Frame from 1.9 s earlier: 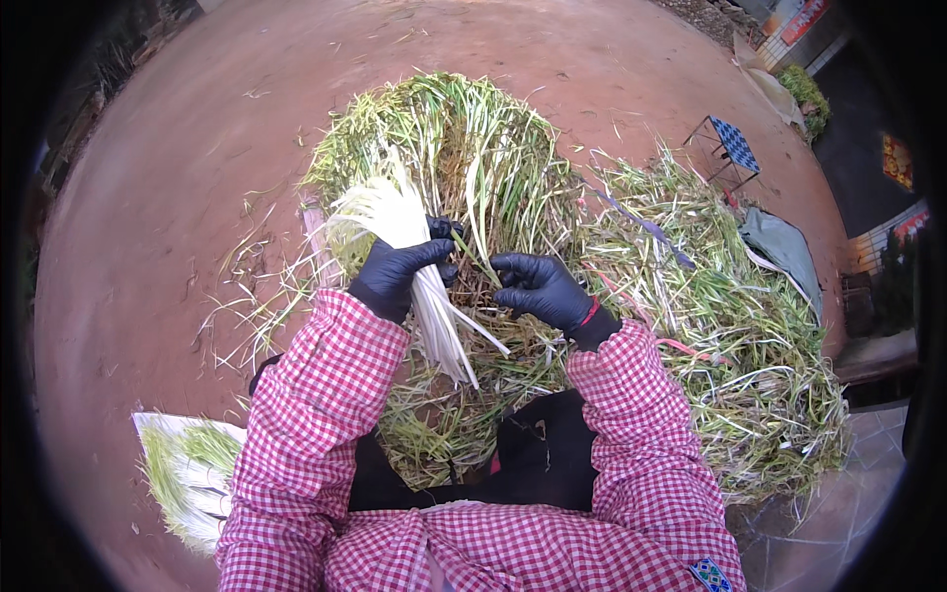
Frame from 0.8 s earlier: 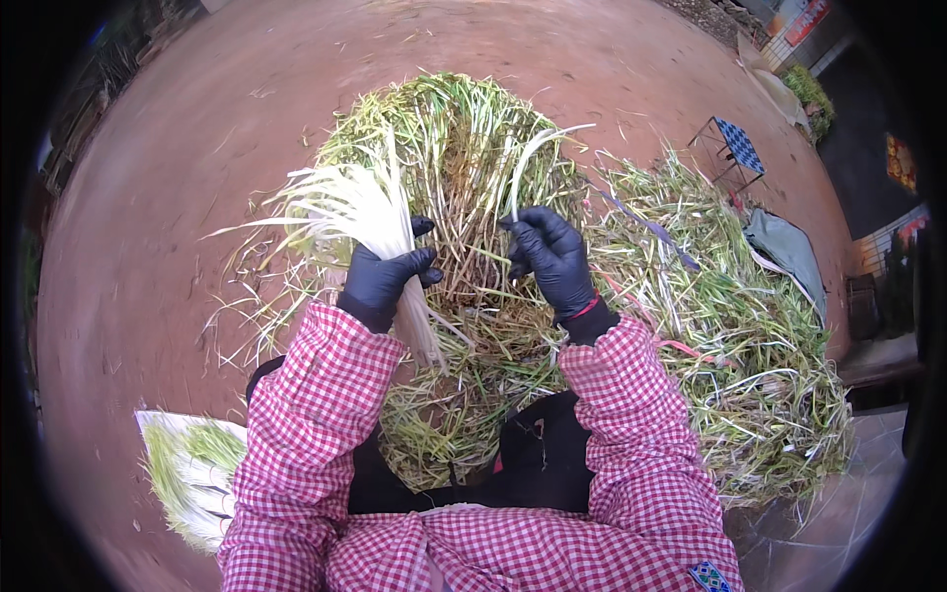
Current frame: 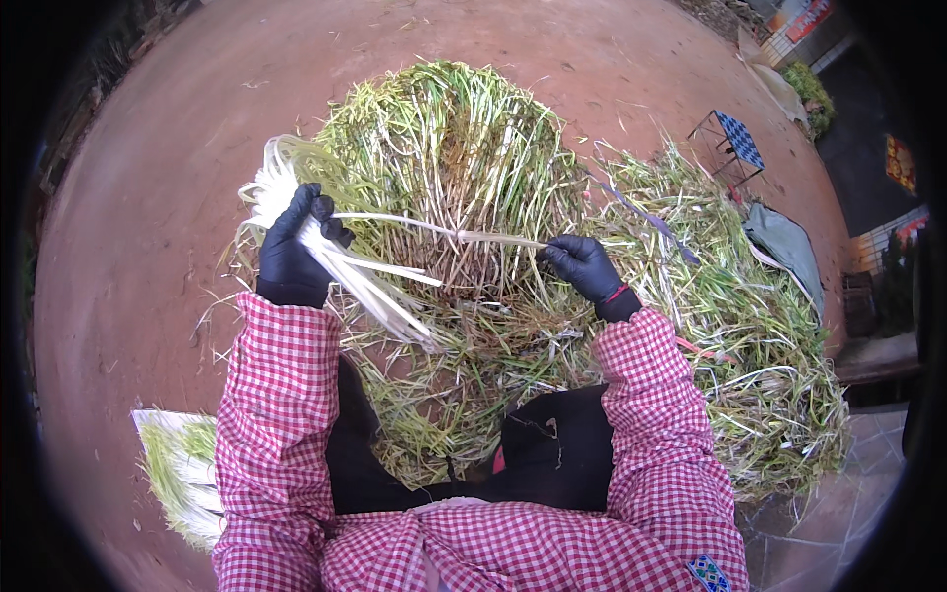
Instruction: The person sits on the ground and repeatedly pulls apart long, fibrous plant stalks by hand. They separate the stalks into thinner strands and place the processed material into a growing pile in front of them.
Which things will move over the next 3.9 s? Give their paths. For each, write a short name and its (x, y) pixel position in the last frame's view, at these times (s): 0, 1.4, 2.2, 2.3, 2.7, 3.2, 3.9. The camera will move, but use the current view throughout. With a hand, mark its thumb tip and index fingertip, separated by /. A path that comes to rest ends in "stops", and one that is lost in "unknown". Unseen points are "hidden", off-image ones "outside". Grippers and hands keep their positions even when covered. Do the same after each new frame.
bundle of peeled white stalks: (314, 237) (429, 234) (381, 228) (358, 227) (340, 235) (342, 245) (431, 249)
long yellow-green stalk: hidden (520, 261) (496, 227) hidden hidden hidden hidden
long yellow-green stalk: hidden hidden hidden hidden hidden (590, 213) (475, 256)
left hand: (297, 195)/(311, 190) (462, 218)/(462, 205) (393, 189)/(394, 179) (362, 182)/(365, 165) (365, 211)/(359, 189) (354, 205)/(357, 189) (468, 241)/(458, 227)
right hand: (544, 264)/(538, 258) (534, 247)/(523, 230) (539, 286)/(537, 280) (557, 337)/(556, 326) (479, 212)/(496, 218) (592, 190)/(585, 172) (503, 305)/(491, 274)

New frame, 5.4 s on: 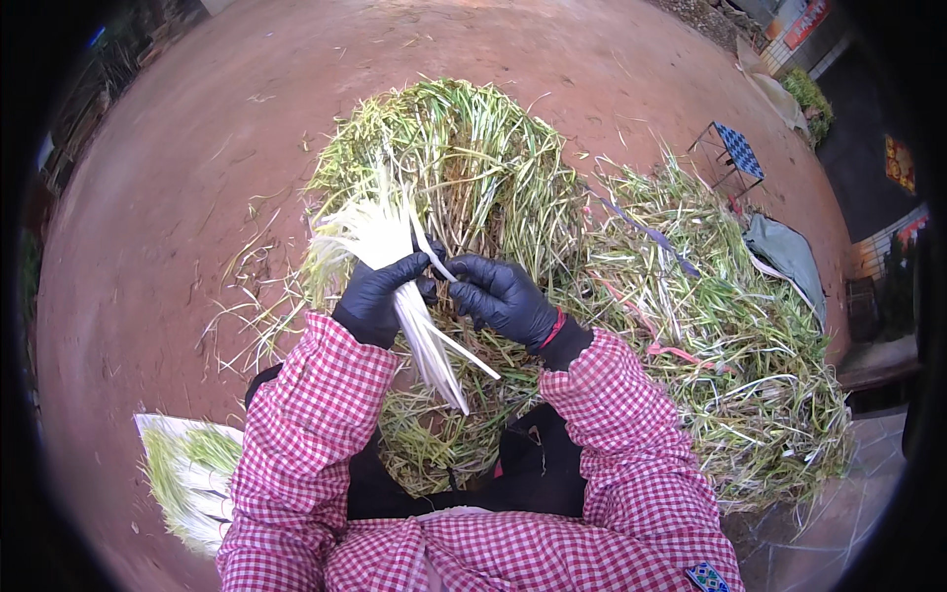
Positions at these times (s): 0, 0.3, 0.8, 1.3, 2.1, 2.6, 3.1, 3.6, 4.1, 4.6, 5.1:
bundle of peeled white stalks: (400, 274) (372, 270) (247, 252) (248, 242) (290, 247) (339, 249) (419, 254) (416, 246) (427, 252) (362, 254) (315, 259)
long yellow-green stalk: (436, 262) (416, 253) (295, 219) hidden hidden hidden hidden hidden hidden hidden hidden
long yellow-green stalk: hidden hidden hidden hidden hidden (559, 197) (460, 248) (456, 245) (460, 244) (376, 221) (391, 243)
left hand: (418, 253)/(414, 231) (394, 246)/(404, 223) (217, 212)/(222, 198) (210, 208)/(220, 183) (259, 204)/(272, 180) (336, 217)/(341, 201) (448, 237)/(446, 223) (456, 248)/(447, 223) (469, 264)/(461, 236) (397, 239)/(391, 219) (315, 228)/(311, 203)
right hand: (460, 294)/(447, 279) (459, 295)/(448, 283) (566, 277)/(570, 266) (539, 190)/(553, 168) (497, 247)/(510, 238) (555, 209)/(554, 187) (496, 297)/(488, 268) (478, 261)/(481, 252) (473, 260)/(472, 247) (540, 319)/(532, 295) (518, 287)/(520, 282)

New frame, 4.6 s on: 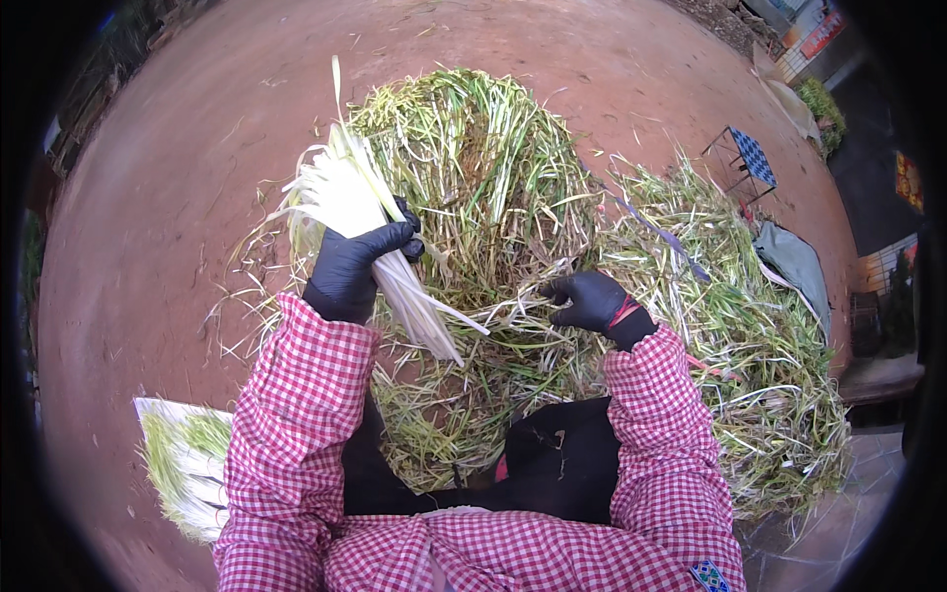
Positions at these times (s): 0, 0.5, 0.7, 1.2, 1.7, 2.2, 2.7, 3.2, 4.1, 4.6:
bundle of peeled white stalks: (377, 244) (327, 248) (295, 244) (360, 249) (275, 242) (302, 247) (420, 250) (393, 240) (349, 255) (409, 256)
long yellow-green stalk: (394, 210) (407, 234) (388, 234) (407, 231) (344, 199) hidden hidden hidden hidden hidden
long yellow-green stalk: hidden hidden hidden hidden hidden (539, 187) (466, 264) (420, 206) (441, 237) (451, 253)
left hand: (415, 231)/(409, 209) (329, 215)/(324, 189) (297, 208)/(293, 182) (387, 233)/(387, 205) (248, 192)/(259, 179) (302, 215)/(309, 195) (458, 256)/(448, 226) (427, 216)/(427, 209) (378, 229)/(378, 220) (450, 264)/(443, 246)
right hand: (553, 317)/(546, 293) (533, 284)/(536, 279) (590, 282)/(587, 265) (445, 279)/(443, 281) (524, 233)/(528, 231) (529, 199)/(530, 188) (471, 295)/(464, 283) (557, 260)/(546, 244) (606, 196)/(597, 192) (482, 245)/(478, 222)

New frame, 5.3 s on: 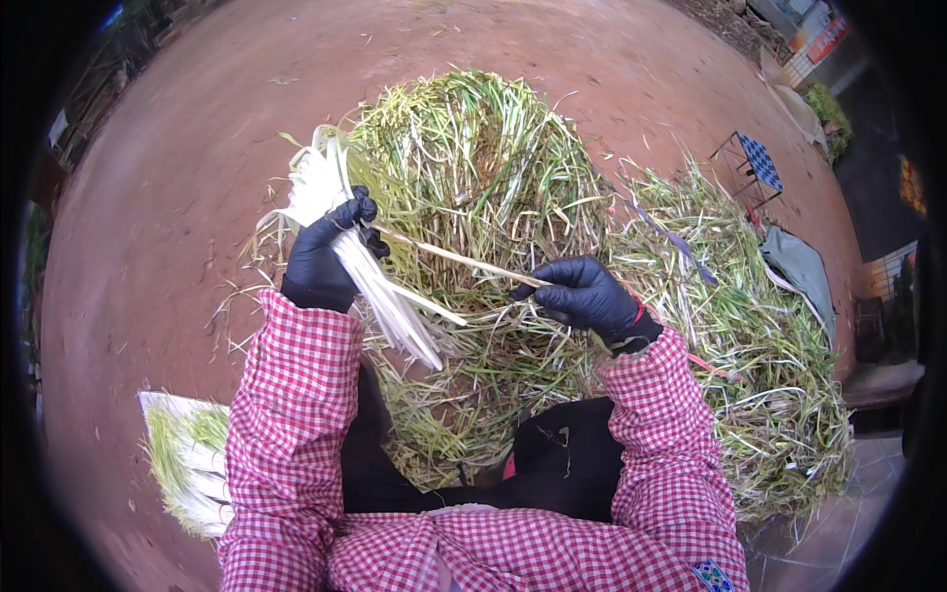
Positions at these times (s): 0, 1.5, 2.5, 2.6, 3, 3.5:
bundle of peeled white stalks: (348, 244) (409, 255) (390, 227) (381, 228) (359, 257) (289, 253)
long yellow-green stalk: (429, 249) (441, 262) (421, 295) (416, 275) (405, 279) (264, 279)
left hand: (356, 205)/(366, 193) (438, 265)/(441, 239) (421, 241)/(416, 223) (413, 240)/(407, 222) (358, 214)/(363, 194) (255, 201)/(270, 165)
right hand: (543, 294)/(528, 295) (452, 277)/(459, 275) (705, 553)/(694, 553) (817, 522)/(818, 525) (549, 288)/(547, 249) (528, 386)/(531, 366)

